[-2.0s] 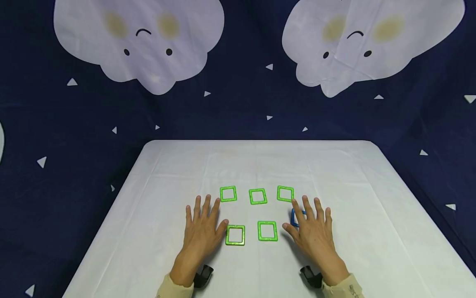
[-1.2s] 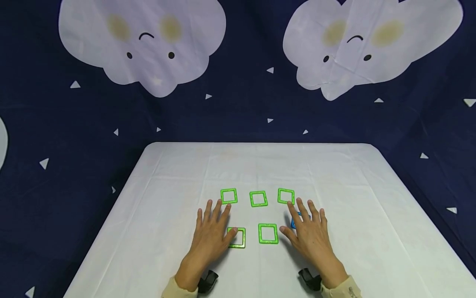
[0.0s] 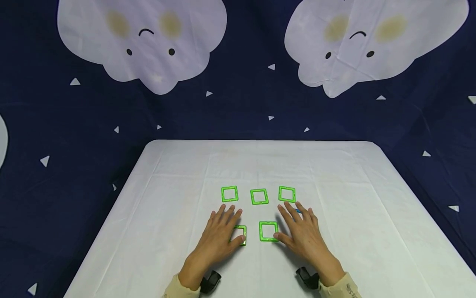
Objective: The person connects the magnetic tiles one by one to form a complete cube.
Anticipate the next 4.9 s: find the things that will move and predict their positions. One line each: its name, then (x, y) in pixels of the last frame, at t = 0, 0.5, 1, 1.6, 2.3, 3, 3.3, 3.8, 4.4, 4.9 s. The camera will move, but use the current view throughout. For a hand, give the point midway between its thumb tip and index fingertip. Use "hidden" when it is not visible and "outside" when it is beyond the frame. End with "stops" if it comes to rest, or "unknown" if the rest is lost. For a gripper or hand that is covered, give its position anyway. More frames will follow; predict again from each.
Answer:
left hand: (244, 224) (244, 226) (242, 228) (239, 230) (235, 234) (232, 234) stops

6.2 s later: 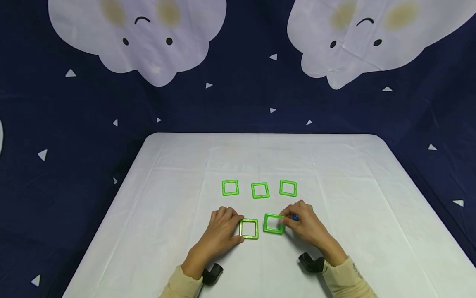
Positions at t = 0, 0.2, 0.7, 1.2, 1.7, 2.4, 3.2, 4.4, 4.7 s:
green square magnetic tile: (248, 228) (251, 229) (258, 231) (264, 233) stops
green square magnetic tile: (274, 223) (274, 221) (273, 215) (269, 213) (265, 214) (264, 217) stops
left hand: (244, 229) (247, 229) (254, 231) (259, 233) (256, 233) (255, 232) (254, 218) (260, 215) (259, 215)
right hand: (281, 221) (281, 218) (281, 214) (276, 212) (272, 212) (271, 215) stops

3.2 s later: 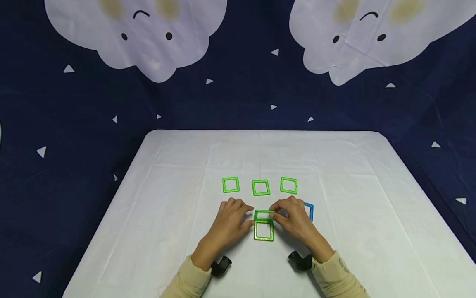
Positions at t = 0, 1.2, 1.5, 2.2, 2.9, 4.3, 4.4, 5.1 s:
green square magnetic tile: (264, 216) (264, 216) (264, 216) (262, 217) (259, 218) (255, 220) stops
right hand: (270, 215) (270, 216) (270, 216) (282, 205) (292, 183) stops

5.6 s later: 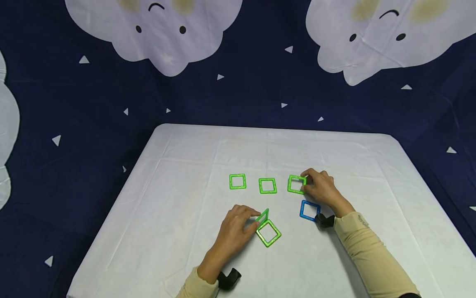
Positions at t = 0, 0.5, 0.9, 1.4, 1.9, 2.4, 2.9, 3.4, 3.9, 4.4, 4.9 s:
green square magnetic tile: (297, 185) (297, 184) (298, 185) (295, 191) (289, 200) (285, 209) (282, 215) stops
right hand: (303, 182) (303, 182) (305, 183) (302, 190) (296, 201) (291, 211) (289, 217) (287, 221) stops

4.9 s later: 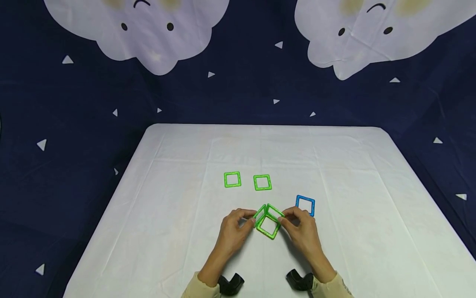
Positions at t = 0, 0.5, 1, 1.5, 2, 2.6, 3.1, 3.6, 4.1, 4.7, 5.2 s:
green square magnetic tile: (260, 215) (262, 216) (263, 215) (264, 217) (263, 218) (263, 219) (263, 218) (262, 220) (261, 223) (262, 226) (263, 229)
green square magnetic tile: (275, 214) (274, 212) (275, 211) (275, 212) (274, 210) (273, 210) (272, 209) (270, 209) (265, 209) (263, 211) (262, 212)
left hand: (257, 216) (260, 218) (262, 220) (263, 220) (260, 212) (263, 204) (268, 206) (266, 207) (261, 209) (259, 212) (259, 215)
right hand: (282, 218) (281, 218) (282, 214) (282, 212) (282, 211) (279, 209) (278, 208) (280, 203) (278, 184) (272, 176) (268, 175)

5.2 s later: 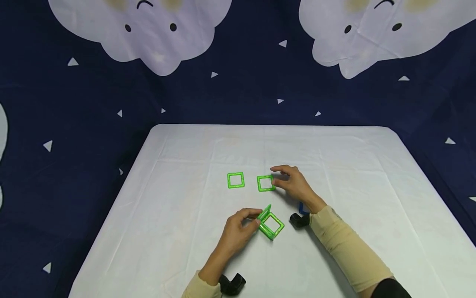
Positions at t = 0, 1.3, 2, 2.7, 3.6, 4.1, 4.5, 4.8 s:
green square magnetic tile: (266, 183) (266, 183) (267, 185) (269, 184) (272, 183) (276, 192) (278, 198) (279, 203)
right hand: (272, 176) (271, 179) (272, 181) (272, 179) (278, 180) (283, 189) (285, 196) (285, 202)

